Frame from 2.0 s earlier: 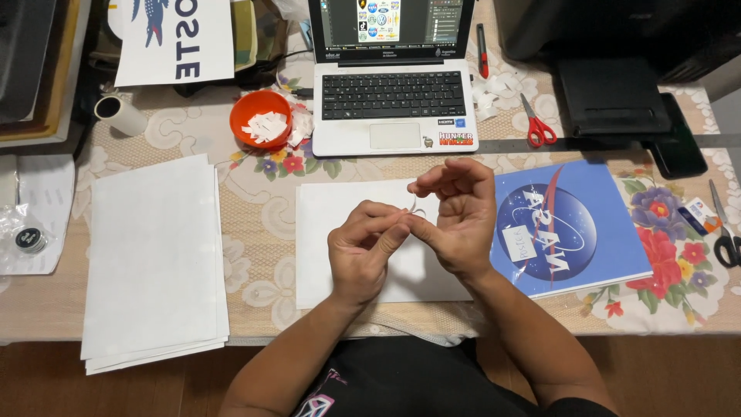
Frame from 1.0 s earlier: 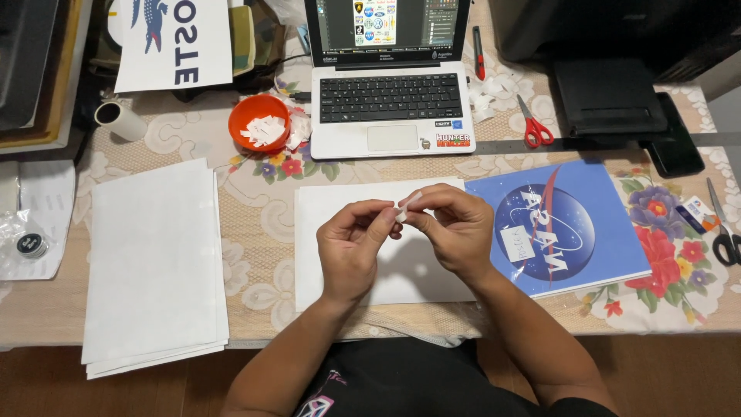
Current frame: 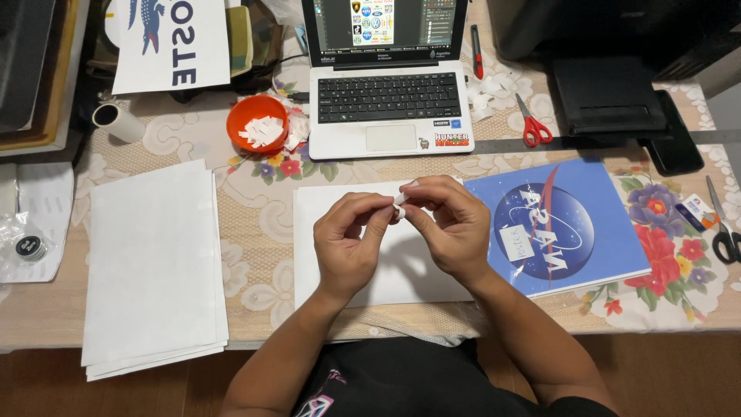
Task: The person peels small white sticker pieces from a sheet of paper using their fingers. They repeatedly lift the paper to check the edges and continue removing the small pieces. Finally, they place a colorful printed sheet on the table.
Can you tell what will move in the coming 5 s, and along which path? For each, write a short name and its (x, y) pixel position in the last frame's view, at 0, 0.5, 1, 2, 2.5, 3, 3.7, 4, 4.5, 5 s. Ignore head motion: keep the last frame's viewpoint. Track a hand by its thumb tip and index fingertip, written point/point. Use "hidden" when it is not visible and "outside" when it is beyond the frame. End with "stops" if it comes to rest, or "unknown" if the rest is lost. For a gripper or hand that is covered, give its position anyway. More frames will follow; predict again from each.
small white tape strip: (401, 205) (401, 203) (400, 202) (405, 199) (405, 200) (407, 200) (415, 197) (419, 195) (415, 196) (409, 202)
left hand: (387, 207)/(392, 199) (390, 206)/(393, 201) (391, 205)/(393, 200) (391, 208)/(393, 199) (393, 212)/(397, 201) (395, 213)/(393, 202) (403, 220)/(391, 202) (399, 214)/(391, 201) stops
right hand: (400, 208)/(406, 192) (404, 207)/(410, 192) (403, 209)/(408, 193) (413, 199)/(416, 195) (406, 206)/(420, 192) (408, 205)/(423, 192) (407, 207)/(425, 196) (413, 205)/(429, 199) (412, 206)/(424, 203) (414, 206)/(424, 205)

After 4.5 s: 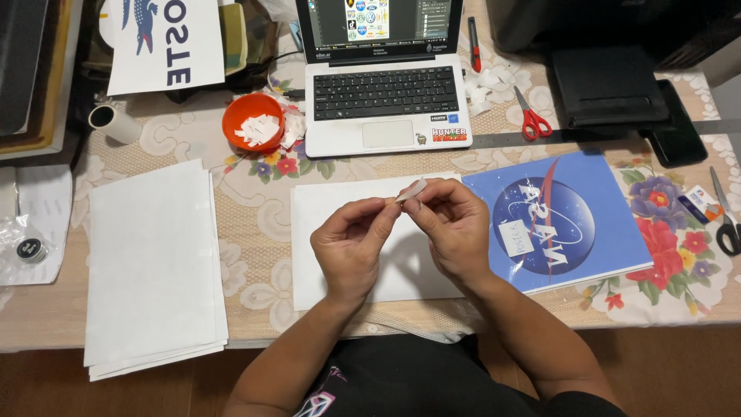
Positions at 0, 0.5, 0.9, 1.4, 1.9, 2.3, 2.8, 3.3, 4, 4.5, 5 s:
small white tape strip: (411, 192) (405, 198) (412, 198) (421, 192) (422, 192) (421, 196) (415, 194) (418, 203) (427, 208) (412, 209) (412, 208)
left hand: (396, 210)/(384, 200) (396, 207)/(380, 196) (404, 204)/(394, 189) (400, 202)/(401, 203) (405, 202)/(413, 206) (411, 205)/(416, 209) (403, 203)/(409, 206) (412, 210)/(412, 208) (408, 210)/(411, 213) (405, 207)/(410, 210) (409, 209)/(407, 207)
right hand: (408, 202)/(420, 200) (410, 202)/(420, 201) (412, 200)/(424, 198) (412, 201)/(441, 183) (417, 196)/(448, 177) (419, 196)/(441, 176) (456, 182)/(438, 166) (431, 190)/(422, 208) (488, 159)/(449, 194) (422, 193)/(420, 214) (415, 199)/(418, 213)

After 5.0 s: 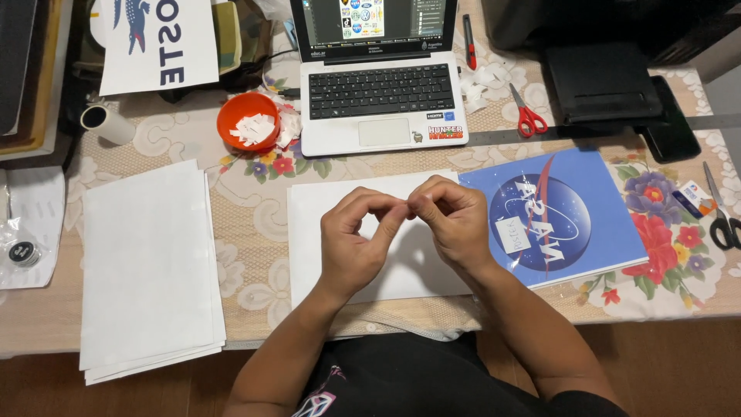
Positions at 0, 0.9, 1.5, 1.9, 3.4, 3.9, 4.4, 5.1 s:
left hand: (406, 207)/(404, 205) (379, 202)/(386, 210) (273, 142)/(270, 136) (233, 121)/(218, 109) (280, 140)/(274, 139) (278, 132)/(284, 125) (283, 106)/(287, 112) (276, 128)/(285, 110)
right hand: (412, 196)/(415, 210) (432, 175)/(425, 199) (419, 176)/(406, 195) (411, 178)/(403, 195) (409, 175)/(405, 181) (407, 176)/(403, 185) (413, 172)/(410, 172) (413, 237)/(420, 177)

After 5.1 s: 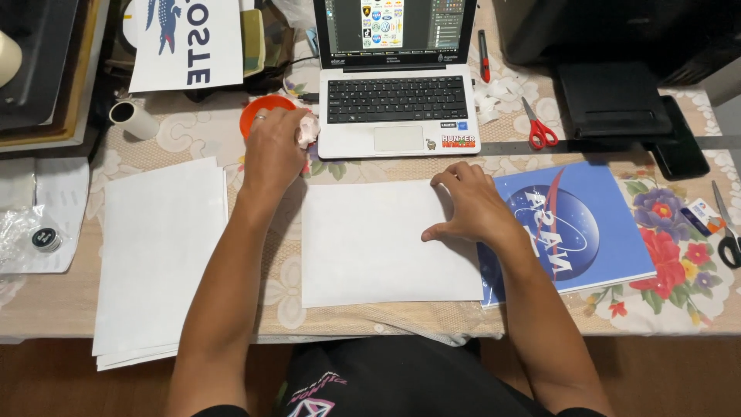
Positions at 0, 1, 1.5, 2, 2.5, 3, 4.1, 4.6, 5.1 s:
Breaking Bad printed sheet with white back: (390, 241) (372, 247) (366, 248) (359, 249) (342, 256) (346, 241) (364, 265) (370, 233) (387, 249)
left hand: (295, 132)/(305, 115) (316, 217)/(285, 196) (321, 232)/(289, 205) (290, 222)/(264, 204) (282, 218)/(259, 204) (163, 225)/(234, 225) (295, 239)/(310, 225) (306, 207)/(319, 197) (311, 246)/(321, 229)
right hand: (424, 242)/(433, 184) (448, 187)/(458, 161) (432, 227)/(457, 173) (403, 251)/(430, 188) (404, 227)/(436, 174) (469, 261)/(530, 199) (493, 241)/(494, 225) (497, 241)/(480, 236) (491, 275)/(503, 287)

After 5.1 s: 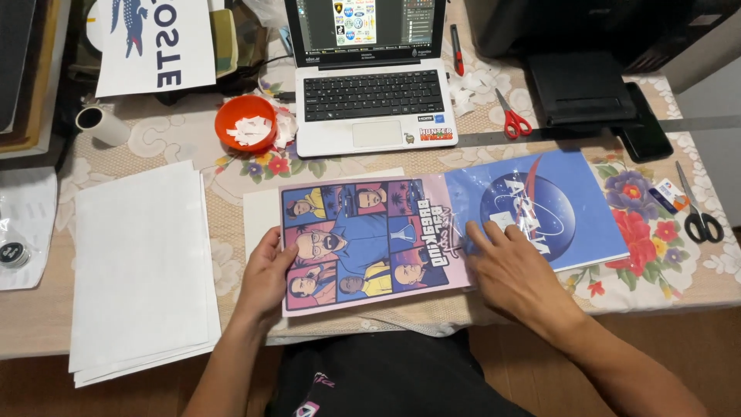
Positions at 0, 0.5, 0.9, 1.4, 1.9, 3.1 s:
Breaking Bad printed sheet with white back: (368, 242) (388, 252) (473, 225) (522, 216) (529, 213) (550, 208)
glossy blank off-white panel: (263, 218) (263, 218) (263, 218) (263, 218) (263, 218) (330, 237)
left hand: (292, 244)/(302, 226) (312, 261)/(319, 241) (399, 235)/(407, 217) (440, 236)/(443, 236) (438, 228)/(421, 230) (257, 233)/(251, 218)
right hand: (471, 263)/(484, 274) (467, 293)/(483, 282) (456, 295)/(465, 283) (451, 288)/(456, 284) (438, 292)/(442, 281) (470, 235)/(471, 238)

